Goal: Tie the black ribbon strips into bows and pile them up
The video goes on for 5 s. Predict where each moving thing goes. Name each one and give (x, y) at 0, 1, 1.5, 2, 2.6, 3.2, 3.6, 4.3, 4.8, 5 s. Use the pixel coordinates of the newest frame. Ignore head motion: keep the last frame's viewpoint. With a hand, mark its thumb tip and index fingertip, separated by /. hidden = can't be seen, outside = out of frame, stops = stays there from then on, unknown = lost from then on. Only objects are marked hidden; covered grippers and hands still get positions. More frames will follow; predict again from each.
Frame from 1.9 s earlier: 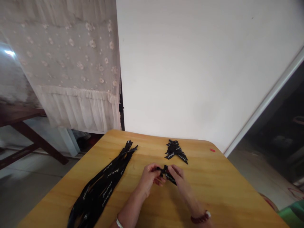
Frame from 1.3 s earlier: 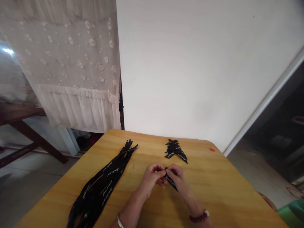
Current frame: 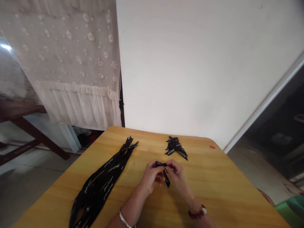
left hand: (165, 167)/(164, 166) (166, 168)/(163, 168) (162, 164)/(161, 159) (166, 169)/(164, 168) (163, 164)/(163, 161) (157, 163)/(157, 159) (167, 172)/(165, 169) (163, 165)/(162, 166) (162, 165)/(160, 164) (164, 168)/(162, 167)
right hand: (166, 166)/(166, 168) (167, 165)/(169, 170) (173, 162)/(174, 167) (166, 167)/(167, 170) (171, 165)/(173, 167) (169, 165)/(170, 169) (166, 166)/(168, 169) (165, 165)/(167, 171) (165, 171)/(164, 172) (170, 164)/(169, 167)

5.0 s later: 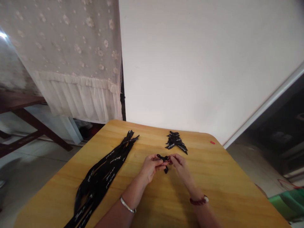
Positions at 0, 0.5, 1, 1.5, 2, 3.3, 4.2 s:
left hand: (164, 161)/(162, 159) (168, 165)/(167, 163) (170, 168)/(164, 161) (168, 164)/(166, 160) (164, 156)/(163, 159) (166, 161)/(164, 160) (164, 160)/(163, 158)
right hand: (170, 157)/(169, 159) (168, 160)/(171, 164) (166, 163)/(168, 165) (170, 158)/(170, 161) stops

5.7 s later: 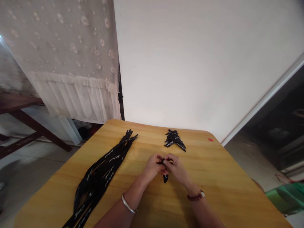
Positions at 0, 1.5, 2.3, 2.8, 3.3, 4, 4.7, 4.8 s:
left hand: (168, 166)/(164, 160) (163, 157)/(161, 158) (163, 158)/(162, 159) (162, 157)/(159, 158) (161, 156)/(160, 157) (162, 156)/(162, 157) stops
right hand: (164, 160)/(165, 163) (166, 156)/(168, 160) (164, 156)/(165, 161) (170, 153)/(166, 156) (170, 153)/(166, 156) (166, 156)/(167, 160) (164, 156)/(165, 160) (166, 154)/(166, 160)

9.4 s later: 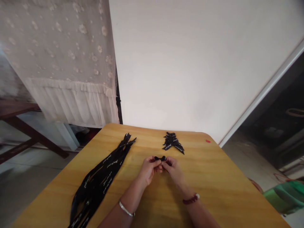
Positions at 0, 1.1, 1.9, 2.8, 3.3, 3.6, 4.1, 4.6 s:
black ribbon bow with white lettering: (161, 159) (163, 164) stops
right hand: (161, 162)/(163, 166) (166, 157)/(168, 164) (163, 161)/(166, 166) (162, 161)/(165, 165) (166, 159)/(167, 162) (163, 159)/(166, 164) (162, 160)/(165, 165) (162, 163)/(164, 165)

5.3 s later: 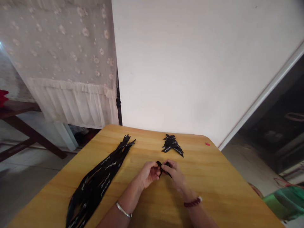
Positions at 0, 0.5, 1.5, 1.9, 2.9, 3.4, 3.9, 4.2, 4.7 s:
left hand: (158, 165)/(160, 168) (159, 163)/(158, 164) (154, 156)/(156, 163) (157, 161)/(154, 166) (158, 163)/(156, 162) (163, 168)/(161, 167) (163, 168)/(161, 167) (163, 168)/(160, 167) (161, 163)/(159, 166)
right hand: (161, 165)/(162, 168) (168, 157)/(163, 164) (163, 162)/(164, 167) (161, 163)/(162, 167) (165, 161)/(165, 164) stops

